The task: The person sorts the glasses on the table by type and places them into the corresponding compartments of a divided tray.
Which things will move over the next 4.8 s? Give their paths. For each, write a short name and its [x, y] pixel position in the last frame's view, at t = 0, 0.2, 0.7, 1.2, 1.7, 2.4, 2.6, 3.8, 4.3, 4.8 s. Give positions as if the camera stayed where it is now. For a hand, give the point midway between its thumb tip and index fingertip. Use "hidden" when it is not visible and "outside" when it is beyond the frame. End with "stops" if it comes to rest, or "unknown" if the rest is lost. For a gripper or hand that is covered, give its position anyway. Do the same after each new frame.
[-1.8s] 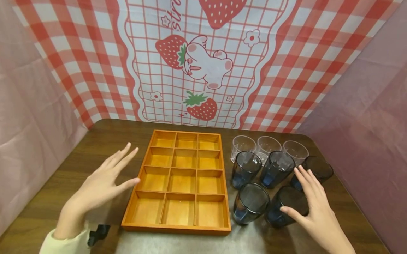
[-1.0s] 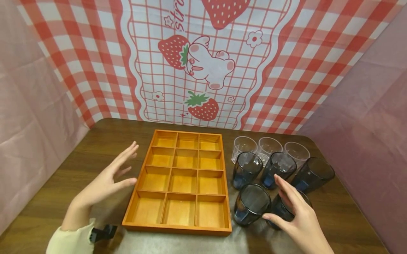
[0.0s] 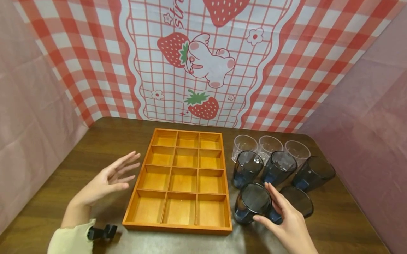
dark blue tinted glass: [252, 203] [252, 203] [252, 203] [252, 203] [252, 203] [251, 203] [251, 204] [241, 189] [226, 183] [210, 175]
left hand: [139, 168] [139, 168] [143, 163] [148, 166] [149, 169] [150, 170] unknown
right hand: [265, 199] [265, 199] [263, 199] [263, 199] [262, 197] [259, 198] [260, 198] [252, 181] [238, 174] [221, 165]

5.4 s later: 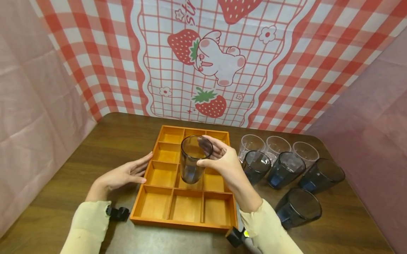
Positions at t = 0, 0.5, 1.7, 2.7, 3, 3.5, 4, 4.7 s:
dark blue tinted glass: [195, 159] [181, 146] [172, 138] [168, 146] stops
right hand: [206, 147] [192, 133] [181, 128] [176, 136] [176, 138] [178, 138] [189, 143] [210, 159]

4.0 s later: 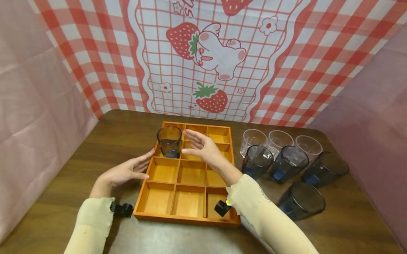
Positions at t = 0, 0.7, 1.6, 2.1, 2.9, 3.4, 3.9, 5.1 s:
right hand: [190, 139] [211, 155] [252, 173] [284, 174] [316, 184] [323, 196] [319, 201] [311, 195]

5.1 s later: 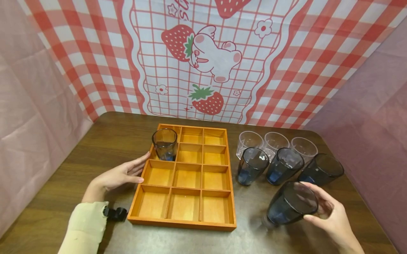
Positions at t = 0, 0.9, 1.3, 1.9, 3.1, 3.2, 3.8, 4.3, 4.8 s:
dark blue tinted glass: [292, 203] [252, 194] [233, 184] [206, 163] [193, 141] [193, 141] [192, 144] stops
right hand: [306, 197] [265, 185] [246, 175] [218, 152] [203, 131] [202, 132] [200, 134] [199, 138] [201, 139]

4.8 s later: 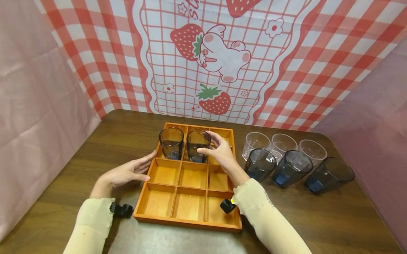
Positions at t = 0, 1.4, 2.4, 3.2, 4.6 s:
right hand: [208, 139] [222, 141] [271, 158] [276, 157] [273, 160]

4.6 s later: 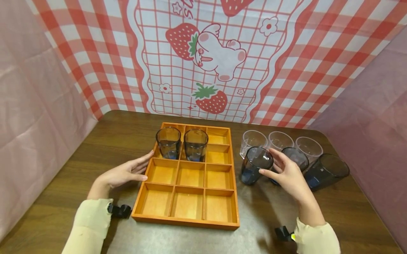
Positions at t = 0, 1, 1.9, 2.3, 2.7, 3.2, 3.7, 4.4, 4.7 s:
dark blue tinted glass: [256, 166] [256, 165] [256, 165] [258, 161] [252, 151] [238, 143] [228, 141] [226, 143] [225, 145]
right hand: [269, 158] [269, 161] [268, 160] [270, 155] [266, 144] [252, 134] [241, 132] [239, 136] [236, 139]

